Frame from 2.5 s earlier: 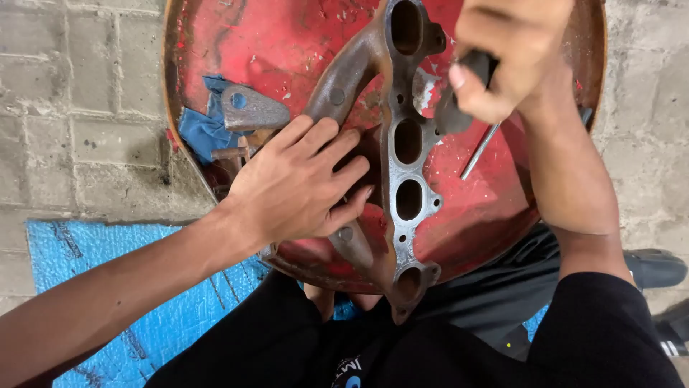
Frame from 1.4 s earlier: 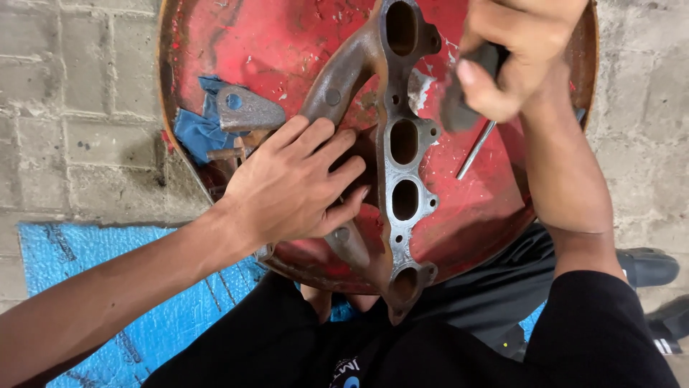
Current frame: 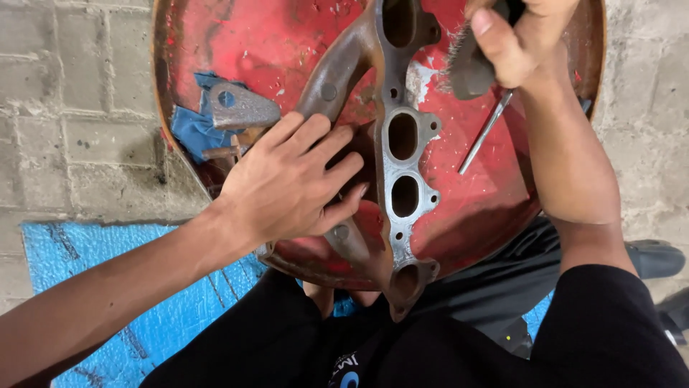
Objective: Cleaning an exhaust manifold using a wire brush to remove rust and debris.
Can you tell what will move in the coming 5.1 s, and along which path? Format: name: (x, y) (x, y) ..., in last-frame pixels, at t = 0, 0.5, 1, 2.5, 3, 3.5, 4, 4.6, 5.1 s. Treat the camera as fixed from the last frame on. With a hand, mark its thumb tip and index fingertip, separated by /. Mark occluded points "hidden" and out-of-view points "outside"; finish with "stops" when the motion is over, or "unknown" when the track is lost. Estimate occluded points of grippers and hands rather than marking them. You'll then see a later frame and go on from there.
dark-handled wire brush: hidden (481, 66) (472, 75) (463, 94) (464, 93) (460, 99) (460, 103) (459, 105) (453, 117)

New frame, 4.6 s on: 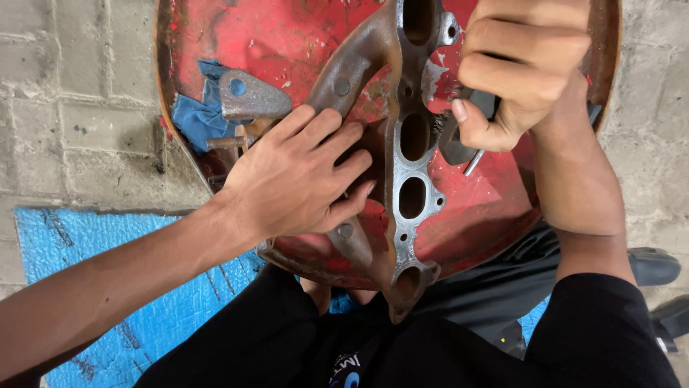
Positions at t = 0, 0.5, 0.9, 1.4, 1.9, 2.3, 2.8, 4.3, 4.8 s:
dark-handled wire brush: (474, 106) (466, 118) (465, 121) (460, 120) (468, 89) (469, 90) (460, 118) (471, 93) (480, 50)
right hand: (454, 98)/(492, 82) (447, 113)/(484, 95) (447, 116)/(482, 99) (434, 143)/(449, 124) (450, 83)/(463, 79) (447, 94)/(463, 88) (440, 114)/(463, 102) (446, 121)/(466, 102) (469, 31)/(473, 41)

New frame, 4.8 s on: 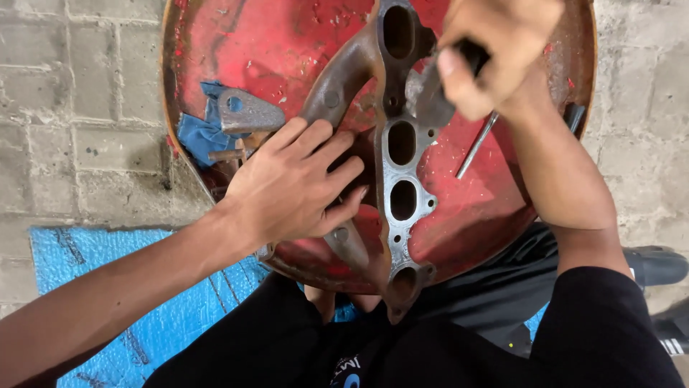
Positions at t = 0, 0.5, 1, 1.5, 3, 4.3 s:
dark-handled wire brush: (455, 67) (434, 68) (417, 94) (408, 73) (419, 54) (424, 48)
right hand: (443, 52)/(450, 59) (422, 47)/(426, 63) (390, 186)/(401, 82) (381, 146)/(385, 56) (409, 121)/(380, 47) (401, 122)/(399, 43)

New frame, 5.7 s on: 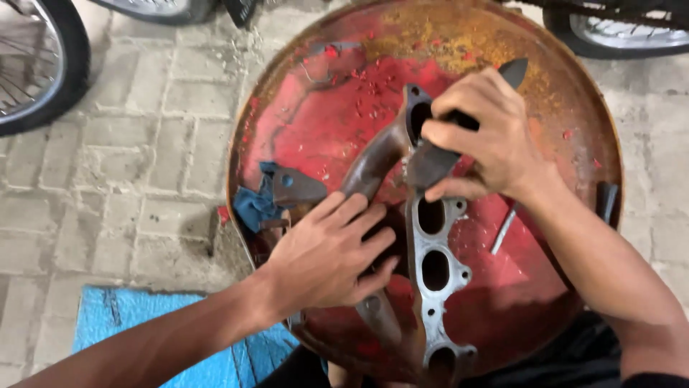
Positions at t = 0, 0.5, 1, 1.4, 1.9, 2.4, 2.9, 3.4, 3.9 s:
dark-handled wire brush: (452, 135) (461, 128) (453, 134) (452, 139) (453, 134) (451, 135) (446, 148) (455, 131) (445, 149)
right hand: (430, 199)/(430, 134) (435, 191)/(434, 130) (428, 203)/(427, 137) (426, 198)/(427, 134) (427, 199)/(428, 135) (426, 195)/(426, 135) (422, 213)/(425, 148) (430, 191)/(429, 133) (424, 214)/(420, 156)

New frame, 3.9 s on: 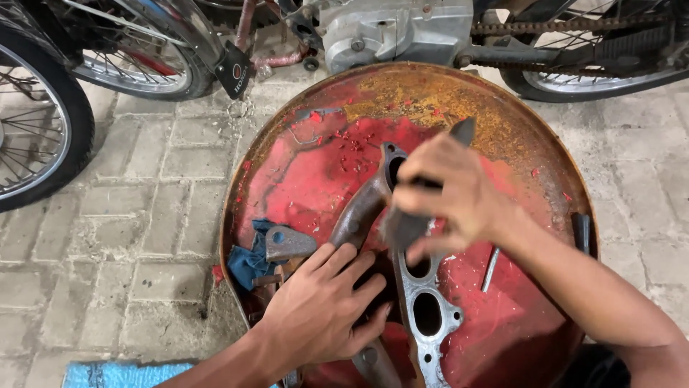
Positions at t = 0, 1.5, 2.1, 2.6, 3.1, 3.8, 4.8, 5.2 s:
dark-handled wire brush: (420, 198) (421, 210) (433, 178) (424, 192) (429, 194) (435, 181) (433, 183) (431, 191)
right hand: (407, 260)/(399, 205) (419, 280)/(404, 212) (426, 229)/(412, 177) (414, 250)/(408, 193) (425, 251)/(412, 193) (424, 241)/(416, 188) (424, 243)/(413, 190) (421, 245)/(415, 194)

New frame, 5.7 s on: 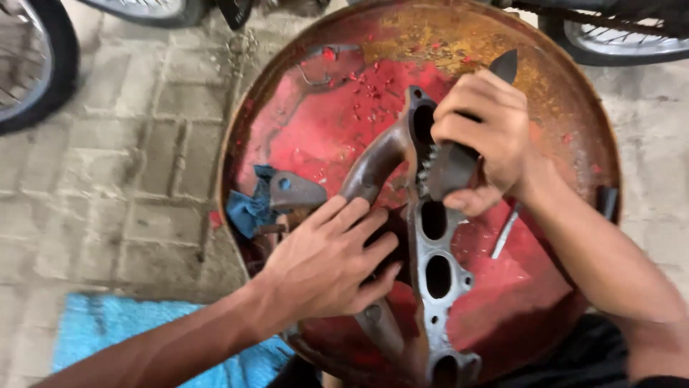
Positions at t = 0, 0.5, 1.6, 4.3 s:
dark-handled wire brush: (463, 142) (454, 156) (452, 156) (443, 155)
right hand: (448, 204)/(433, 142) (440, 224)/(426, 158) (445, 223)/(429, 150) (439, 210)/(431, 145)

